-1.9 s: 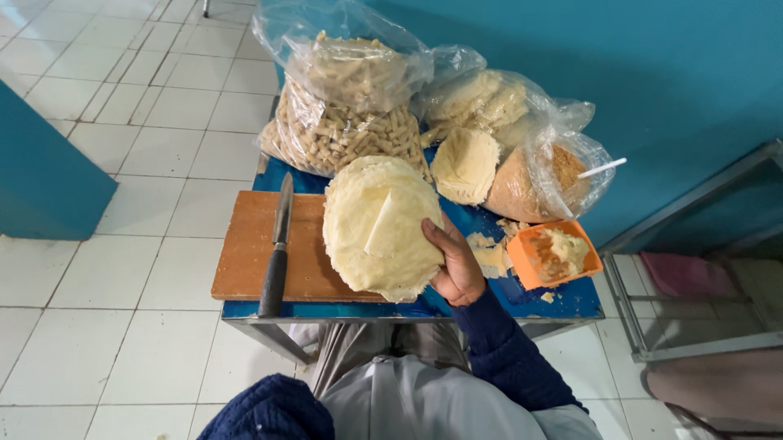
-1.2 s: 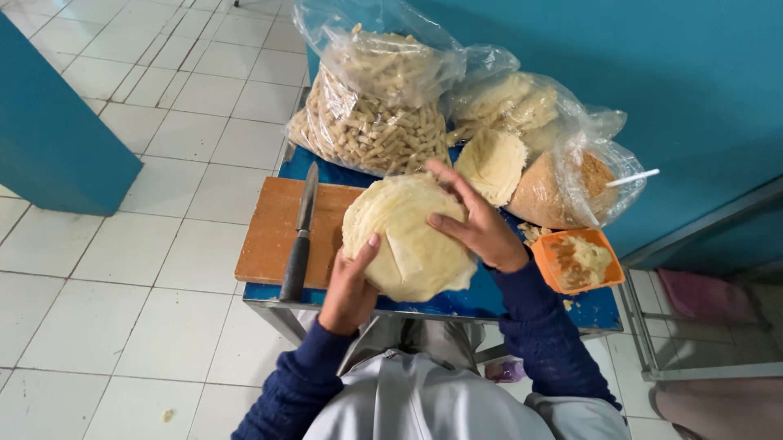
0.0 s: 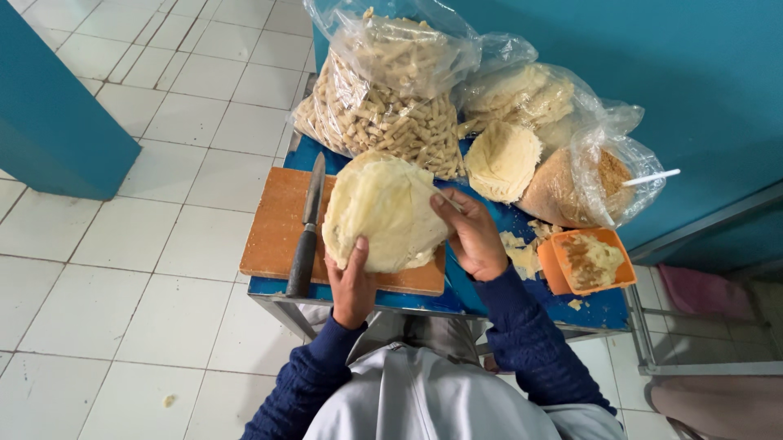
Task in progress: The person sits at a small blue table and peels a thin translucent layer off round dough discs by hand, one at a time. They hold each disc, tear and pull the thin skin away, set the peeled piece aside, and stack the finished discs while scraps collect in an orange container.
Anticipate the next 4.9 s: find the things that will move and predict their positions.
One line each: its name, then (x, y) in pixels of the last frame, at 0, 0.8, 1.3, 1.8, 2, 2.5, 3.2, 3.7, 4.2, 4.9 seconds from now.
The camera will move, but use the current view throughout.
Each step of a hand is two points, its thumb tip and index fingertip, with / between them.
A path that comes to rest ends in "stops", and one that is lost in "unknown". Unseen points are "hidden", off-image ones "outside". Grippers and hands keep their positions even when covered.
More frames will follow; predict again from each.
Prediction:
thick stack of round dough wrappers: (382, 213) (322, 202) (313, 199) (354, 204) (370, 204) (386, 205) (391, 207) (394, 208) (392, 208) (398, 212)
thin translucent dough wrapper: (414, 213) (480, 177) (408, 225) (415, 246) (415, 246) hidden hidden hidden hidden hidden
left hand: (363, 241)/(350, 213) (289, 235)/(296, 201) (264, 233)/(277, 197) (316, 231)/(331, 199) (340, 229)/(355, 201) (378, 243)/(365, 209) (381, 228)/(362, 196) (382, 228)/(361, 195) (378, 228)/(357, 197) (400, 241)/(363, 197)
right hand: (436, 197)/(429, 198) (485, 194)/(473, 179) (407, 259)/(390, 241) (418, 223)/(403, 196) (429, 208)/(426, 191) (397, 219)/(402, 218) (412, 230)/(411, 206) (399, 239)/(405, 231) (400, 245)/(406, 233) (410, 236)/(411, 231)

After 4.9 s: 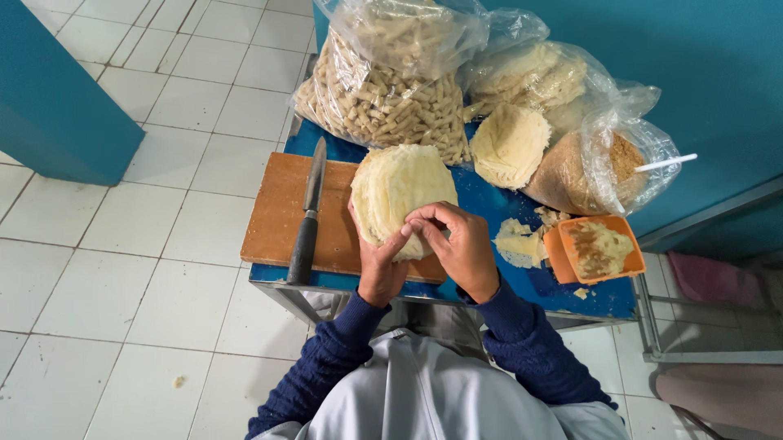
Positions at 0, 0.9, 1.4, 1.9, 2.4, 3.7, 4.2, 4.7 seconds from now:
thick stack of round dough wrappers: (401, 198) (398, 200) (396, 201) (392, 202) (400, 208) (406, 199) (404, 198) (378, 196)
thin translucent dough wrapper: hidden hidden hidden (419, 221) (418, 215) (436, 200) (444, 199) (452, 208)
left hand: (403, 228)/(366, 183) (399, 231)/(359, 183) (403, 238)/(357, 187) (393, 241)/(357, 189) (402, 247)/(368, 198) (401, 210)/(374, 186) (392, 214)/(365, 189) (354, 204)/(335, 187)
right hand: (414, 223)/(415, 218) (426, 219)/(427, 218) (404, 234)/(420, 203) (437, 208)/(433, 206) (412, 206)/(424, 190) (475, 196)/(471, 184) (482, 172)/(476, 176) (497, 200)/(482, 194)

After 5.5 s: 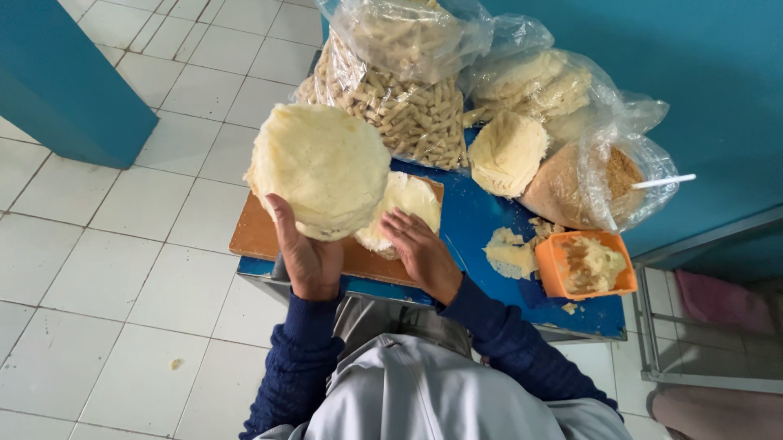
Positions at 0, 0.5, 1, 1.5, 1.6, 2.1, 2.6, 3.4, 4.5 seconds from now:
thick stack of round dough wrappers: (319, 170) (386, 181) (393, 200) (379, 205) (378, 203) (315, 181) (318, 176) (363, 185) (394, 193)
thin translucent dough wrapper: hidden hidden (436, 182) (424, 202) (431, 197) (484, 166) (407, 215) (417, 224) hidden
left hand: (270, 201)/(287, 168) (348, 196)/(369, 170) (389, 212)/(368, 176) (374, 216)/(354, 175) (363, 215)/(349, 175) (284, 201)/(287, 171) (269, 201)/(290, 172) (316, 201)/(344, 174) (395, 227)/(390, 190)
right hand: (394, 247)/(382, 223) (402, 216)/(410, 192) (461, 183)/(454, 179) (453, 202)/(437, 191) (463, 204)/(448, 194) (485, 184)/(476, 172) (398, 246)/(385, 231) (430, 202)/(427, 186) (413, 225)/(413, 218)

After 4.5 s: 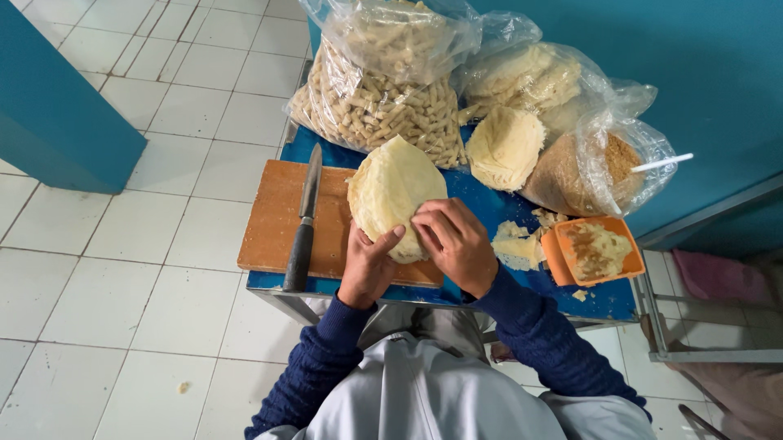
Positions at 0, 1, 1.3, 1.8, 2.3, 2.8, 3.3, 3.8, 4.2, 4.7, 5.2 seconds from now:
thick stack of round dough wrappers: (395, 196) (402, 210) (403, 218) (403, 229) (382, 224) (296, 192) (334, 189) (387, 199) (402, 208) (400, 214) (401, 226)
thin translucent dough wrapper: hidden (415, 213) (425, 195) (456, 188) (456, 200) (404, 212) (418, 215) hidden hidden hidden hidden
thin translucent dough wrapper: hidden hidden hidden hidden hidden hidden hidden hidden (408, 218) (417, 219) (434, 207)
left hand: (400, 229)/(391, 193) (399, 239)/(390, 196) (401, 243)/(395, 200) (392, 254)/(389, 206) (358, 247)/(360, 207) (280, 231)/(272, 193) (309, 218)/(321, 189) (361, 221)/(384, 199) (386, 228)/(397, 202) (395, 232)/(394, 203) (394, 237)/(392, 206)
right hand: (418, 226)/(418, 219) (420, 215)/(426, 208) (440, 184)/(439, 180) (458, 163)/(455, 164) (492, 185)/(482, 181) (425, 210)/(412, 196) (399, 250)/(388, 233) (392, 238)/(397, 217) (422, 219)/(422, 216) (403, 223)/(415, 200) (432, 188)/(431, 192)

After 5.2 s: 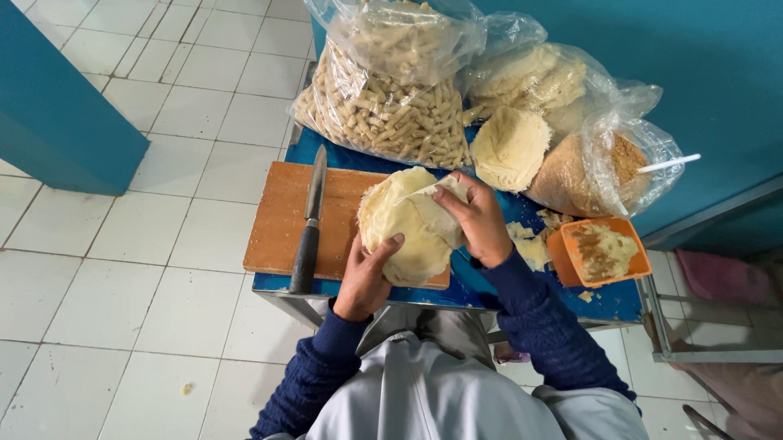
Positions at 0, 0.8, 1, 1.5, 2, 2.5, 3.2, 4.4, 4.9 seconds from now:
thick stack of round dough wrappers: (405, 227) (402, 228) (403, 227) (397, 224) (390, 221) (385, 229) (317, 201) (318, 196) (338, 192)
thin translucent dough wrapper: (438, 208) (436, 210) (434, 207) (439, 211) (436, 211) (455, 223) (490, 161) (416, 213) (421, 211)
left hand: (398, 238)/(396, 208) (405, 245)/(399, 217) (405, 246)/(400, 219) (390, 240)/(387, 211) (378, 236)/(373, 207) (366, 236)/(368, 208) (284, 220)/(293, 189) (265, 218)/(288, 183) (281, 214)/(311, 177)
right hand: (436, 189)/(435, 193) (419, 203)/(431, 194) (426, 191)/(437, 188) (459, 196)/(442, 193) (458, 206)/(449, 200) (489, 218)/(479, 209) (491, 178)/(486, 170) (383, 223)/(373, 212) (402, 229)/(393, 206)

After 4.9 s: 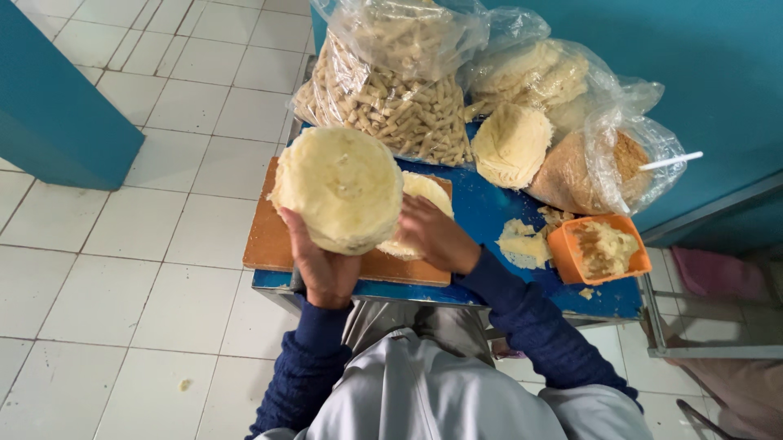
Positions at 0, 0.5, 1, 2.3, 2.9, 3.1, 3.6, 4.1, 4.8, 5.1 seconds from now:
thick stack of round dough wrappers: (338, 188) (386, 194) (392, 197) (405, 204) (407, 207) (406, 207) (407, 207) (412, 207) (421, 214) (425, 217)
left hand: (281, 211)/(310, 173) (336, 203)/(374, 175) (356, 209)/(386, 184) (396, 225)/(397, 190) (411, 238)/(399, 191) (403, 227)/(398, 190) (396, 221)/(398, 191) (395, 236)/(398, 190) (419, 251)/(388, 164) (425, 247)/(388, 163)
right hand: (402, 225)/(393, 202) (401, 223)/(402, 210) (410, 221)/(413, 216) (423, 234)/(422, 229) (442, 218)/(439, 222) (440, 218)/(437, 224) (442, 236)/(439, 227) (435, 250)/(437, 243) (439, 232)/(443, 229) (448, 222)/(449, 216)

